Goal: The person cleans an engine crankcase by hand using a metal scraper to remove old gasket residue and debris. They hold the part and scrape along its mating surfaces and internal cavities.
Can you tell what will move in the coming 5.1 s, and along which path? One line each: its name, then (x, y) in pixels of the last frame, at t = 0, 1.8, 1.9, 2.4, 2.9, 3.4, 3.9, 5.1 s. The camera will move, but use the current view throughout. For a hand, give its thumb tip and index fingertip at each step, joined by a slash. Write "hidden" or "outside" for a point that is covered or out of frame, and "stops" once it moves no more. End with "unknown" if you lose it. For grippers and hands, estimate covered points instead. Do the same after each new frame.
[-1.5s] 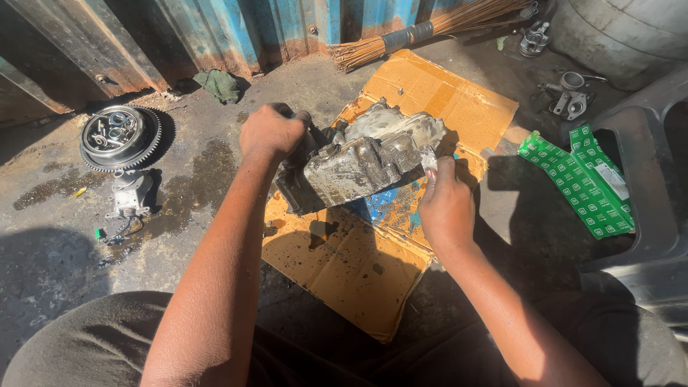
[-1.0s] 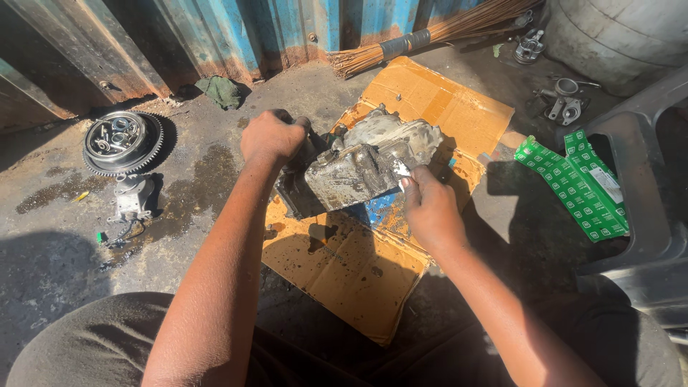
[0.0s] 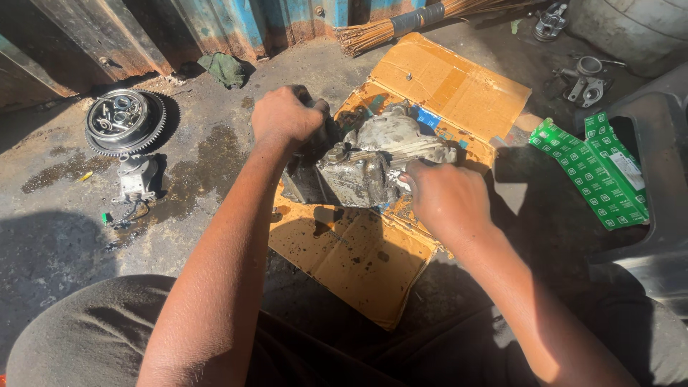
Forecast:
flat metal scraper: (402, 181) hidden hidden (454, 179) (399, 170) (401, 169) (411, 153) (392, 177)
right hand: (413, 181)/(414, 184) (487, 200)/(516, 220) (475, 199)/(478, 193) (448, 189)/(453, 178) (429, 169)/(421, 173) (415, 183)/(419, 187) (422, 158)/(416, 160) (398, 207)/(399, 201)

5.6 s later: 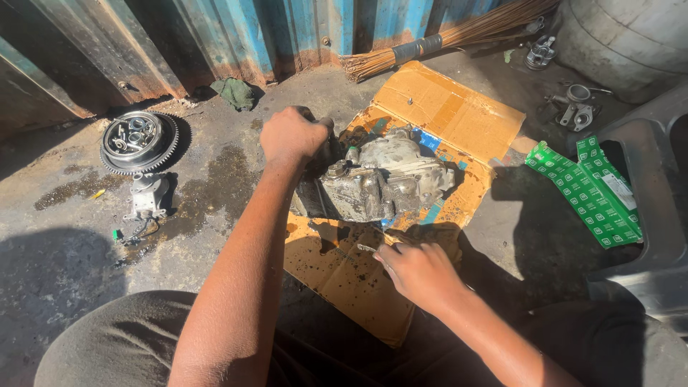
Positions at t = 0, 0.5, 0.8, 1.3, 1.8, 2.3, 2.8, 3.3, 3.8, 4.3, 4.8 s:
flat metal scraper: (369, 250) (404, 202) (426, 188) (418, 190) (385, 199) (449, 180) (498, 164) (506, 184) (644, 207) (506, 200) (426, 184)
left hand: (328, 120)/(307, 119) (322, 119)/(305, 126) (323, 115)/(300, 121) (317, 116)/(295, 123) (316, 116)/(296, 124) (316, 116)/(291, 126) (320, 121)/(298, 127) (317, 119)/(299, 120) (316, 121)/(301, 128) (313, 119)/(294, 127) (316, 118)/(295, 127)
right hand: (383, 244)/(386, 237) (418, 216)/(424, 207) (427, 204)/(433, 199) (418, 201)/(423, 205) (373, 216)/(374, 220) (547, 208)/(526, 223) (480, 173)/(475, 193) (503, 180)/(492, 178) (548, 179)/(548, 211) (502, 199)/(514, 190) (430, 193)/(436, 183)

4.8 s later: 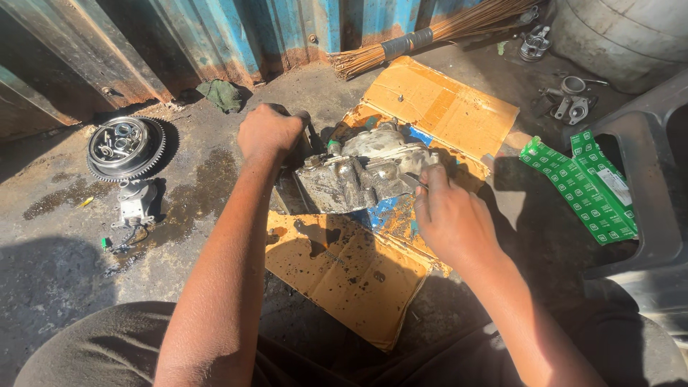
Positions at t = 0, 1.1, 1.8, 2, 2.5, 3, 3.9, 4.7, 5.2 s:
flat metal scraper: (415, 183) (379, 188) (354, 185) (364, 144) (363, 165) (356, 178) (350, 176) (361, 171) (372, 177)
right hand: (419, 192)/(425, 181) (381, 190)/(395, 199) (359, 204)/(360, 197) (387, 154)/(382, 149) (388, 166)/(375, 158) (395, 185)/(374, 174) (378, 180)/(374, 178) (380, 193)/(380, 193) (386, 188)/(393, 189)

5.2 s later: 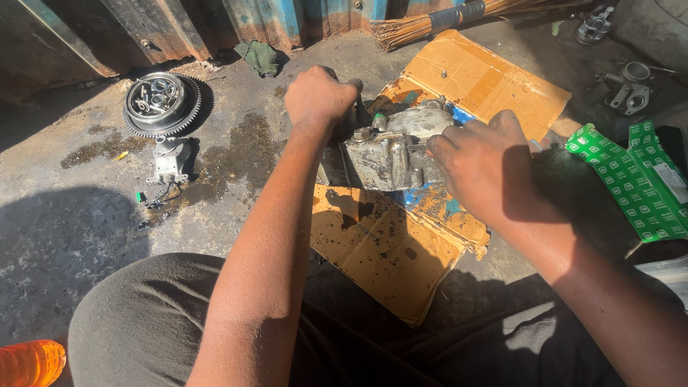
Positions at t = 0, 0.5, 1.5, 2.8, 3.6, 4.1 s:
flat metal scraper: (424, 149) (419, 140) (417, 179) (425, 178) (420, 160) (406, 186)
right hand: (438, 162)/(445, 164) (452, 150)/(438, 139) (422, 191)/(430, 186) (426, 178)/(416, 190) (441, 159)/(427, 160) (428, 183)/(421, 181)

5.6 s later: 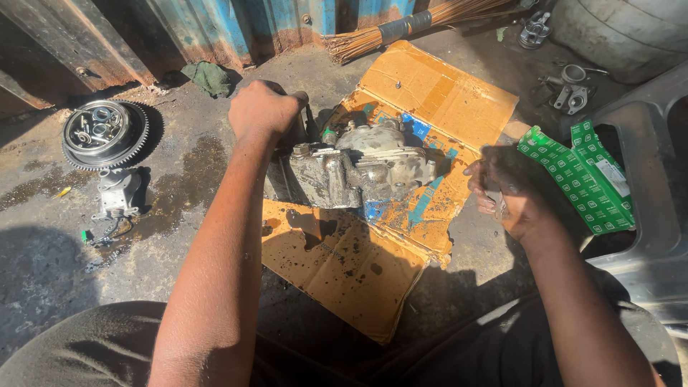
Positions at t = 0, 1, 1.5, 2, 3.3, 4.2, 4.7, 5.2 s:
grimy aluminium engine crankcase: (355, 163) (351, 161) (349, 159) (349, 159) (347, 155) (340, 151) (347, 147) (344, 156)
flat metal scraper: (495, 200) (451, 163) (427, 179) (428, 185) (425, 176) (401, 176) (425, 168) (410, 186)
left hand: (301, 99)/(278, 104) (300, 97)/(277, 103) (300, 95)/(278, 104) (301, 94)/(277, 102) (296, 92)/(275, 103) (290, 88)/(266, 95) (292, 87)/(267, 97) (296, 91)/(267, 99)
right hand: (497, 163)/(484, 160) (456, 173)/(458, 167) (434, 189)/(437, 182) (432, 190)/(439, 178) (427, 185)/(425, 186) (400, 193)/(402, 188) (435, 180)/(434, 175) (429, 207)/(416, 188)

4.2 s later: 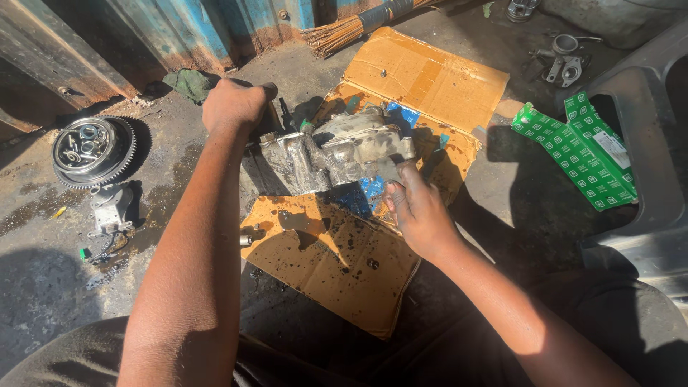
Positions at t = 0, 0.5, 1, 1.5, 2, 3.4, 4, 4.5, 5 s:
flat metal scraper: (388, 173) (412, 163) (397, 183) (398, 181) (401, 186) (405, 165) (410, 160) (415, 160) (405, 167)
left hand: (271, 92)/(249, 100) (273, 90)/(249, 102) (277, 94)/(250, 104) (286, 99)/(273, 97) (285, 99)/(271, 100) stops
right hand: (387, 190)/(391, 186) (422, 175)/(421, 170) (418, 203)/(403, 184) (421, 197)/(408, 180) (430, 198)/(418, 182) (422, 178)/(414, 162) (426, 172)/(418, 157) (435, 171)/(421, 155) (414, 182)/(407, 158)

